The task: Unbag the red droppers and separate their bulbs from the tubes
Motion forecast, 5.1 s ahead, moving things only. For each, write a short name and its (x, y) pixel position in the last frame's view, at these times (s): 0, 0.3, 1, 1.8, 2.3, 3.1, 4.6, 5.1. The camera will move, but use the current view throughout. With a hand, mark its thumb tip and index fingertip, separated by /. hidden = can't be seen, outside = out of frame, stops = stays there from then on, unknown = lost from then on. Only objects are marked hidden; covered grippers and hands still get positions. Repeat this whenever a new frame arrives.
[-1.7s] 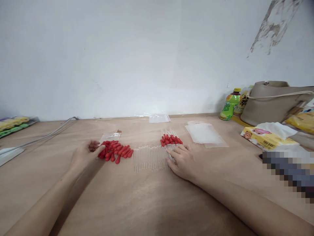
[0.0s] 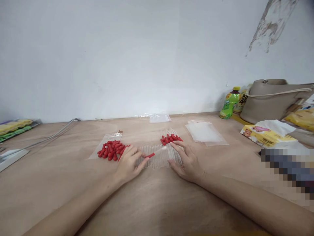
red rubber bulb: (150, 156) (152, 166) (152, 169) (152, 172) (144, 162) (99, 146) hidden hidden
clear dropper tube: (161, 150) (164, 165) (162, 166) (160, 172) (167, 153) (168, 152) hidden hidden
red rubber bulb: hidden hidden hidden hidden (163, 141) (163, 141) (150, 138) (147, 166)
clear dropper tube: hidden hidden hidden hidden hidden hidden (147, 127) (158, 166)
left hand: (148, 157)/(146, 157) (149, 167)/(147, 165) (158, 167)/(160, 165) (153, 174)/(157, 172) (143, 162)/(145, 161) (108, 142)/(104, 145) (150, 129)/(152, 134) (150, 169)/(151, 167)
right hand: (171, 159)/(170, 144) (163, 165)/(161, 161) (165, 166)/(160, 165) (165, 174)/(161, 171) (172, 157)/(168, 153) (167, 152)/(165, 151) (167, 157)/(168, 157) (160, 170)/(156, 161)

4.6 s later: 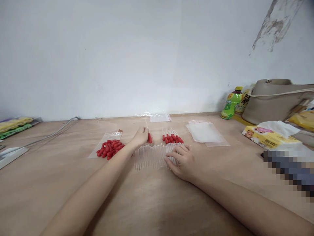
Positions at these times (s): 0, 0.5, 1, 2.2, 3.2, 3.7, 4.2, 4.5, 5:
red rubber bulb: (150, 138) (146, 167) (152, 170) (146, 175) (107, 151) hidden hidden hidden hidden
clear dropper tube: (147, 127) (157, 166) (158, 170) (157, 174) (168, 151) (167, 157) hidden hidden hidden
red rubber bulb: hidden hidden hidden hidden (164, 139) (164, 139) (164, 139) (163, 138) (157, 140)
left hand: (150, 129)/(152, 134) (150, 169)/(150, 168) (153, 173)/(156, 168) (148, 177)/(150, 176) (119, 153)/(112, 150) (123, 150)/(121, 150) (162, 142)/(157, 146) (170, 139)/(163, 145) (156, 143)/(154, 147)
right hand: (167, 158)/(167, 158) (159, 171)/(156, 162) (159, 171)/(156, 167) (165, 174)/(160, 172) (168, 151)/(166, 151) (160, 166)/(163, 153) (166, 171)/(166, 152) (166, 170)/(167, 154) (172, 154)/(173, 143)

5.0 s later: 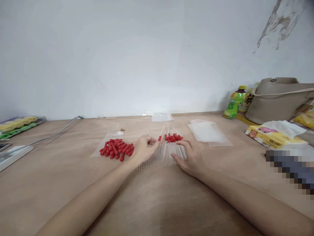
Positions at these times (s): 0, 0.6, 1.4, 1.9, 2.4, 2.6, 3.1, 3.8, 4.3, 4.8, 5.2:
red rubber bulb: (159, 139) (149, 164) (154, 169) (153, 170) (152, 170) (152, 169) (121, 139) (104, 145) hidden hidden hidden
clear dropper tube: (163, 129) (162, 163) (158, 169) (158, 171) (158, 170) (159, 170) (166, 143) (165, 154) hidden hidden hidden
red rubber bulb: hidden hidden hidden hidden hidden hidden hidden (166, 138) (166, 138) (166, 137) (151, 144)
left hand: (158, 143)/(156, 146) (152, 168)/(153, 159) (153, 169)/(154, 171) (151, 170)/(155, 173) (151, 171)/(155, 172) (148, 169)/(153, 167) (121, 143)/(124, 137) (113, 142)/(111, 144) (154, 141)/(152, 142) (165, 136)/(163, 140) (148, 147)/(149, 147)
right hand: (174, 153)/(175, 143) (163, 163)/(162, 162) (160, 169)/(160, 170) (164, 171)/(159, 171) (166, 172)/(158, 170) (170, 169)/(161, 166) (168, 146)/(164, 145) (155, 161)/(163, 156) (165, 165)/(166, 168) (166, 165)/(166, 167) (171, 158)/(167, 145)

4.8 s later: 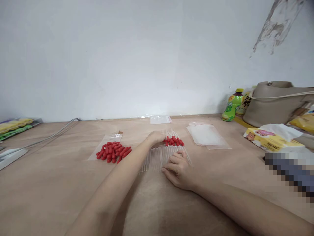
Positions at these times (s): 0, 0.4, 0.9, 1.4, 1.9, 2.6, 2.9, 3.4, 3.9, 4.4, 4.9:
red rubber bulb: (165, 140) (149, 147) (151, 163) (154, 167) (157, 171) (155, 172) (147, 166) (109, 137) (99, 143) hidden hidden
clear dropper tube: hidden (161, 143) (162, 163) (160, 167) (162, 171) (162, 172) (166, 160) (166, 150) (162, 156) hidden hidden
left hand: (164, 139)/(162, 143) (147, 150)/(147, 151) (149, 166)/(151, 160) (155, 168)/(160, 161) (156, 173)/(161, 169) (154, 173)/(157, 170) (145, 166)/(149, 162) (112, 139)/(110, 135) (110, 143)/(105, 144) (134, 140)/(132, 142) (171, 139)/(166, 142)
right hand: (165, 169)/(165, 171) (169, 162)/(165, 149) (163, 165)/(159, 160) (163, 167)/(158, 160) (164, 172)/(160, 170) (170, 173)/(161, 170) (174, 162)/(168, 158) (167, 151)/(166, 152) (159, 158)/(164, 157) (160, 172)/(166, 175) (165, 176)/(167, 178)

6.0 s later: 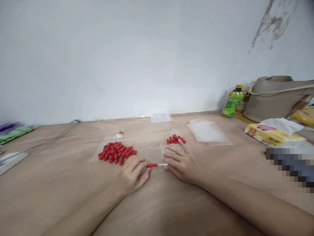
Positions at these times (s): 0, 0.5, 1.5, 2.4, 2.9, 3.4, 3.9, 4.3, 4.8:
red rubber bulb: (152, 166) (154, 169) (157, 175) (106, 139) (104, 146) hidden hidden hidden hidden
clear dropper tube: (164, 165) (162, 169) (163, 174) (165, 146) (161, 154) hidden hidden hidden hidden
red rubber bulb: hidden hidden hidden hidden hidden hidden (180, 136) (176, 133) (156, 156)
clear dropper tube: hidden hidden hidden hidden hidden hidden (172, 132) (170, 127) (166, 146)
left hand: (148, 169)/(151, 163) (157, 170)/(162, 162) (157, 177)/(161, 172) (108, 142)/(107, 136) (113, 143)/(109, 141) (121, 149)/(120, 145) (165, 171)/(155, 158) (158, 161)/(157, 154) (165, 156)/(164, 158)
right hand: (167, 165)/(162, 160) (163, 171)/(159, 162) (169, 176)/(163, 171) (169, 150)/(165, 150) (158, 159)/(160, 159) (170, 139)/(173, 143) (175, 135)/(179, 140) (176, 131)/(178, 138) (171, 161)/(173, 150)

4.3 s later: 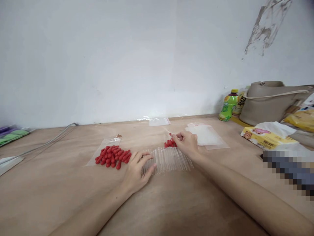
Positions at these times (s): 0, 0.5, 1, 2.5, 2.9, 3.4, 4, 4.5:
red rubber bulb: (174, 136) (154, 160) (155, 173) (146, 171) (117, 136) (115, 140) (111, 142) hidden
clear dropper tube: (167, 130) (163, 150) (161, 173) (169, 162) (170, 148) (161, 157) hidden hidden
left hand: (155, 165)/(155, 158) (162, 160)/(162, 162) (155, 176)/(159, 169) (144, 172)/(149, 168) (119, 139)/(118, 131) (118, 142)/(113, 139) (123, 141)/(119, 144) (146, 166)/(147, 162)
right hand: (173, 135)/(175, 141) (168, 165)/(170, 154) (163, 173)/(159, 170) (176, 166)/(171, 162) (173, 150)/(169, 150) (161, 156)/(159, 157) (164, 148)/(164, 151) (179, 137)/(181, 140)

